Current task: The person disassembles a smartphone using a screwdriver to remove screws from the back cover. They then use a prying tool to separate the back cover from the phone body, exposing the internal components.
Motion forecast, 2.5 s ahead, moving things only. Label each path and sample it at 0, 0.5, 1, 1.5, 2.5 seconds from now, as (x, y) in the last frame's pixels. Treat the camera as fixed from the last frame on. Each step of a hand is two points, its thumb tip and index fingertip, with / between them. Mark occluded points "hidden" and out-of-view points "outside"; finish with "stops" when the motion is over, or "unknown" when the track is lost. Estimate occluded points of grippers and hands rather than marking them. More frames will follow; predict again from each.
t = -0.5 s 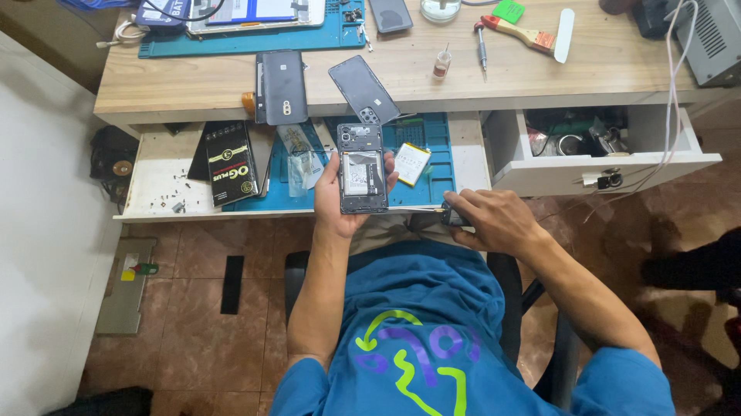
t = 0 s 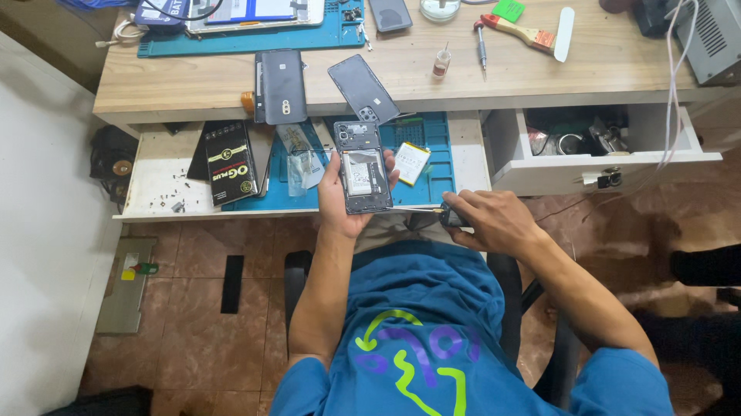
opened smartphone with exposed internals: (364, 168) (361, 166) (355, 165) (351, 161) (347, 164)
left hand: (339, 156)/(374, 149) (337, 156)/(368, 146) (331, 159)/(359, 145) (325, 159)/(351, 141) (318, 164)/(343, 144)
right hand: (453, 232)/(447, 206) (450, 237)/(441, 211) (447, 230)/(441, 202) (440, 235)/(435, 206) (438, 230)/(433, 200)

